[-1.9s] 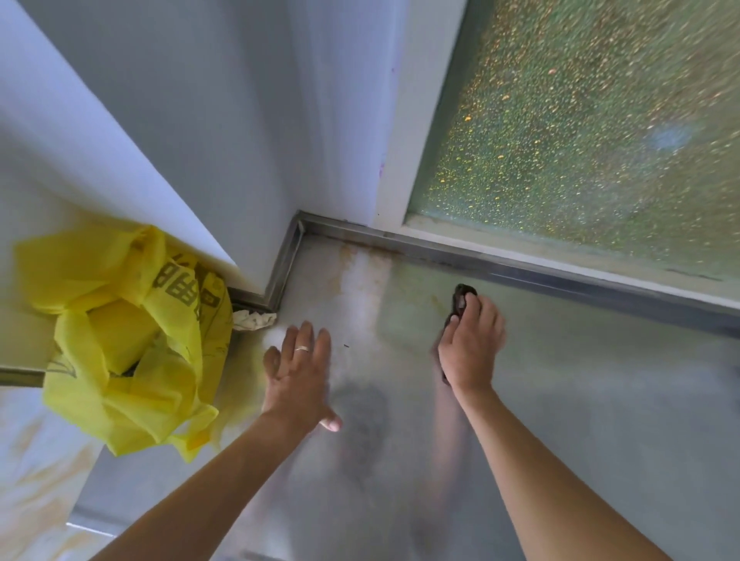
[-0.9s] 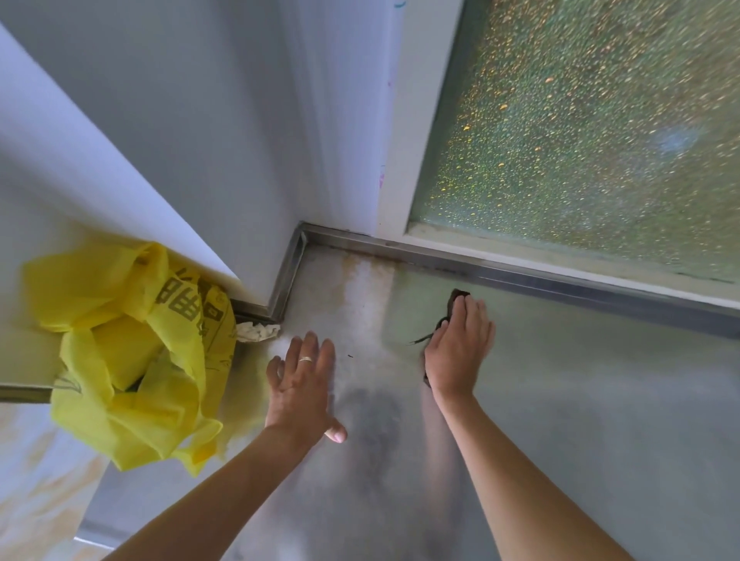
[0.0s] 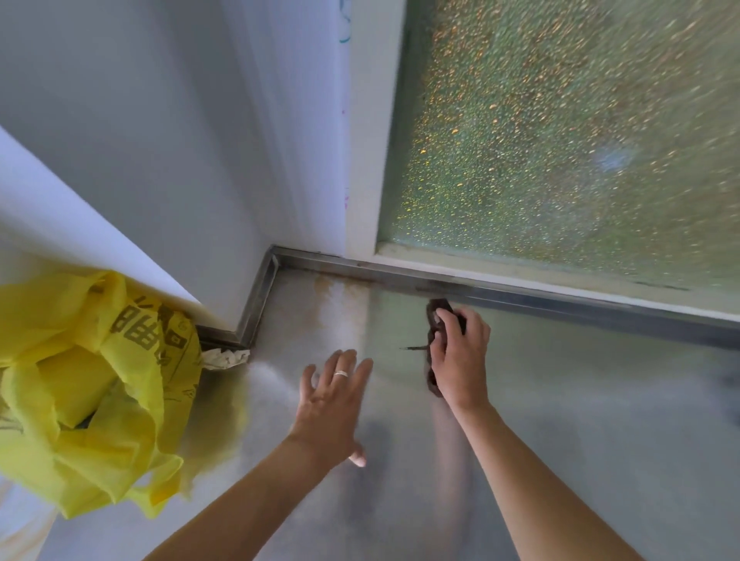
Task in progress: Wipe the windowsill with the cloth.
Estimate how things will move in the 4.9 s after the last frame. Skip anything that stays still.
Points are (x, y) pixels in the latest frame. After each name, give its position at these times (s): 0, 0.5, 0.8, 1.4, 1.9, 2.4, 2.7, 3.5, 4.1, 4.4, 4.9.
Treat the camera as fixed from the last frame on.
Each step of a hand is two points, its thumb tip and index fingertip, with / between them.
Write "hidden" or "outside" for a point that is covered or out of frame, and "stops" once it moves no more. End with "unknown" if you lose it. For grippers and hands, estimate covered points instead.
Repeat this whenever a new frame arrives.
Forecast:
dark brown cloth: (438, 324) (427, 302) (415, 302) (407, 298) (406, 296) (399, 294) (418, 311) (389, 301) (368, 292) (352, 288) (323, 301)
left hand: (373, 457)/(366, 356) (395, 443)/(385, 353) (387, 446)/(387, 352) (394, 436)/(391, 345) (395, 436)/(392, 341) (395, 437)/(391, 344) (400, 431)/(366, 345) (342, 420)/(309, 336) stops
right hand: (444, 336)/(444, 318) (433, 307)/(428, 295) (421, 305)/(414, 296) (419, 309)/(408, 295) (417, 315)/(410, 297) (411, 315)/(404, 296) (426, 319)/(424, 303) (399, 314)/(393, 293) (380, 308)/(375, 289) (363, 308)/(358, 289) (341, 308)/(337, 280)

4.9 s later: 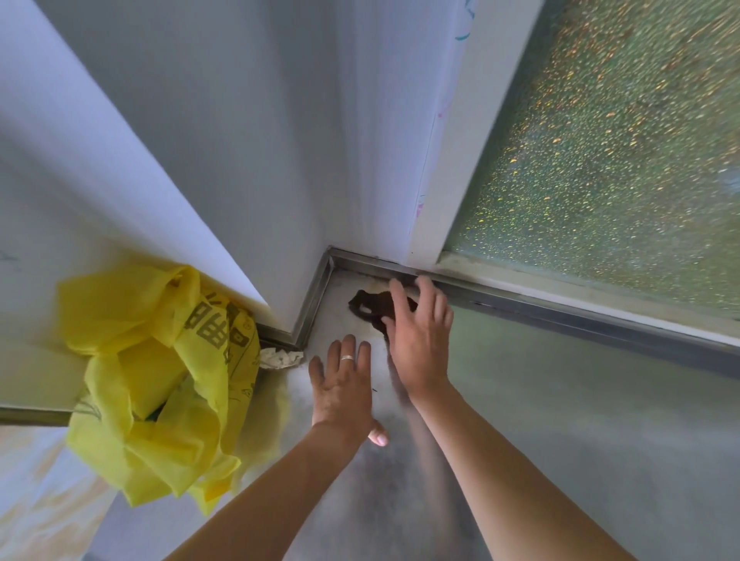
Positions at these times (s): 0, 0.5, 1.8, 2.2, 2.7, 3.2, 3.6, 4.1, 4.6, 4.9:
dark brown cloth: (379, 309) (377, 312) (397, 300) (353, 294) (450, 314) (375, 281) (411, 283) (415, 286) (370, 269) (331, 257)
left hand: (390, 432)/(363, 345) (388, 434)/(362, 340) (391, 432)/(364, 344) (389, 432)/(362, 341) (394, 434)/(366, 346) (391, 432)/(363, 343) (392, 431)/(363, 344) (392, 433)/(365, 345) (386, 430)/(361, 336) (366, 401)/(363, 343)
right hand: (396, 318)/(396, 288) (373, 285)/(399, 307) (403, 312)/(413, 300) (362, 300)/(365, 283) (460, 326)/(469, 313) (389, 293)/(391, 274) (424, 300)/(422, 277) (438, 303)/(433, 277) (380, 293)/(382, 269) (337, 288)/(335, 256)

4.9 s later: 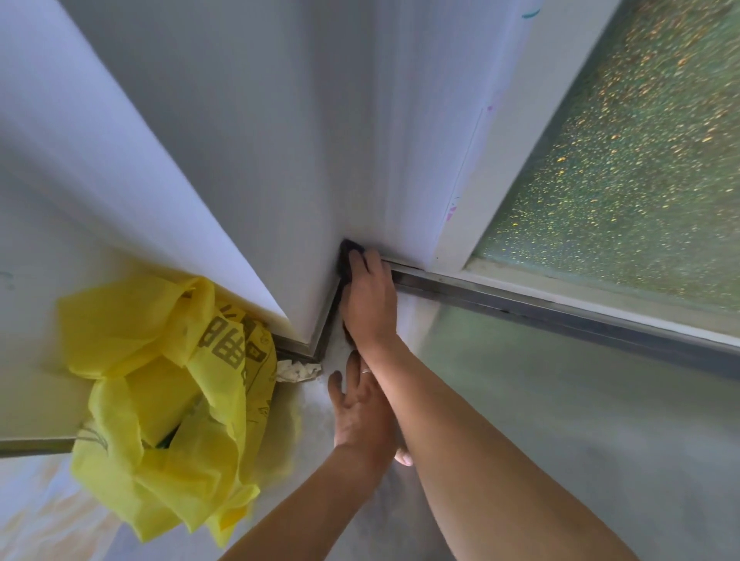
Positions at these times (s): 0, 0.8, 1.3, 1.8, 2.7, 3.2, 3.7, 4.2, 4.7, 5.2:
dark brown cloth: (348, 261) (344, 264) (336, 292) (328, 316) (357, 321) (393, 306) (356, 326) (525, 345) (467, 318) (524, 334)
crumpled white tissue: (297, 371) (297, 371) (297, 371) (301, 374) hidden hidden hidden (281, 382) stops
left hand: (389, 416)/(383, 353) (390, 424)/(386, 359) (382, 409)/(381, 370) (361, 465)/(322, 377) (360, 471)/(304, 362) (355, 464)/(286, 358) (362, 473)/(314, 366) (415, 418)/(411, 381) (420, 397)/(432, 350) (424, 404)/(432, 339)
right hand: (355, 294)/(352, 260) (354, 302)/(348, 264) (344, 326)/(335, 307) (333, 356)/(330, 311) (368, 359)/(358, 331) (379, 333)/(388, 308) (358, 355)/(351, 331) (524, 377)/(526, 351) (466, 342)/(469, 318) (533, 356)/(537, 339)

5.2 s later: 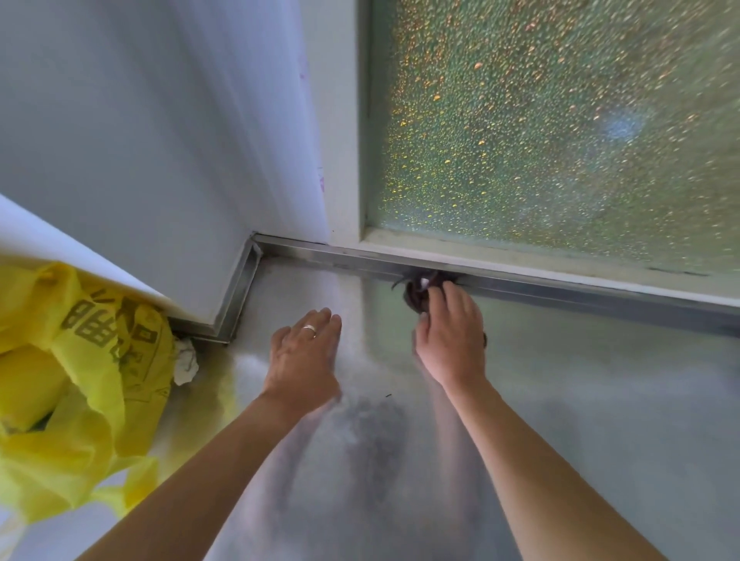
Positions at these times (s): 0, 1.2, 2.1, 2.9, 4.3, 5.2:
dark brown cloth: (425, 296) (264, 375) (463, 363) (170, 422) (313, 504) (123, 498)
left hand: (330, 370)/(336, 309) (212, 425)/(218, 393) (340, 450)/(342, 411) (142, 489)/(161, 447) (170, 525)/(188, 493) (27, 531)/(53, 509)
right hand: (433, 316)/(438, 300) (271, 396)/(269, 361) (468, 383)/(469, 353) (165, 451)/(165, 426) (329, 545)/(325, 501) (128, 532)/(125, 492)

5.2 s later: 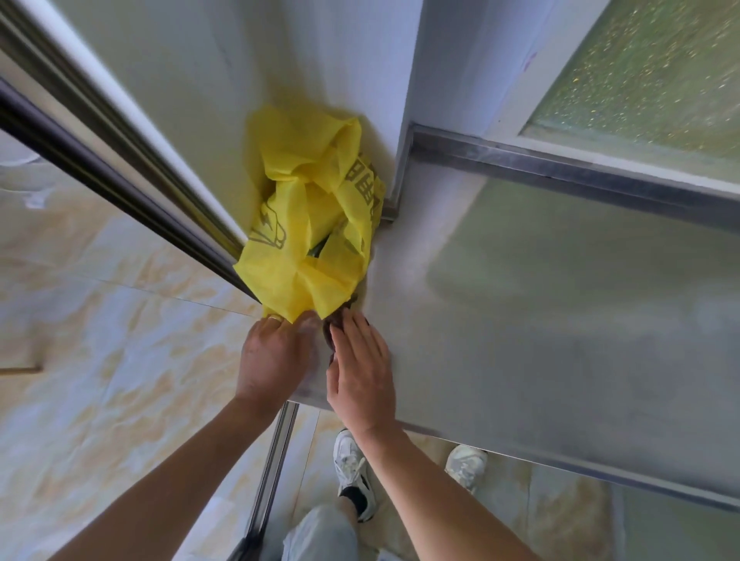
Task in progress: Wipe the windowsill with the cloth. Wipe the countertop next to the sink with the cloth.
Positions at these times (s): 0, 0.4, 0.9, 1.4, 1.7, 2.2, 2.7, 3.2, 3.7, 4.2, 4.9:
dark brown cloth: (335, 326) (328, 386) (509, 310) (348, 459) (547, 321) (705, 331) (716, 328) (537, 369) (562, 519) outside outside
left hand: (299, 327)/(312, 316) (317, 320)/(315, 327) (401, 344)/(405, 341) (398, 324)/(406, 316) (475, 339)/(484, 318) (580, 361)/(576, 329) (572, 315)/(570, 296) (513, 324)/(522, 302) (551, 408)/(582, 404) outside outside
right hand: (343, 350)/(335, 322) (343, 387)/(325, 380) (512, 342)/(515, 314) (377, 425)/(361, 432) (551, 358)/(548, 329) (717, 368)/(702, 342) (716, 368)/(711, 335) (557, 388)/(528, 365) (604, 527)/(565, 513) outside outside

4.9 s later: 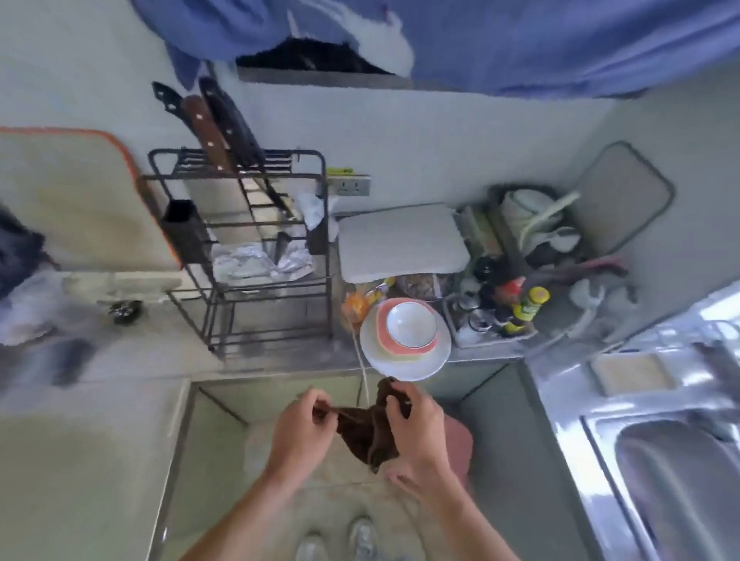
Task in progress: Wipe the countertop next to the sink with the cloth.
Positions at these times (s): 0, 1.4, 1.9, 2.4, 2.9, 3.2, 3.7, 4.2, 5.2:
dark brown cloth: (368, 428) outside outside outside outside outside outside outside outside
left hand: (332, 416)/(332, 410) outside outside outside outside outside outside outside outside
right hand: (393, 402)/(390, 391) outside outside outside outside outside outside outside outside

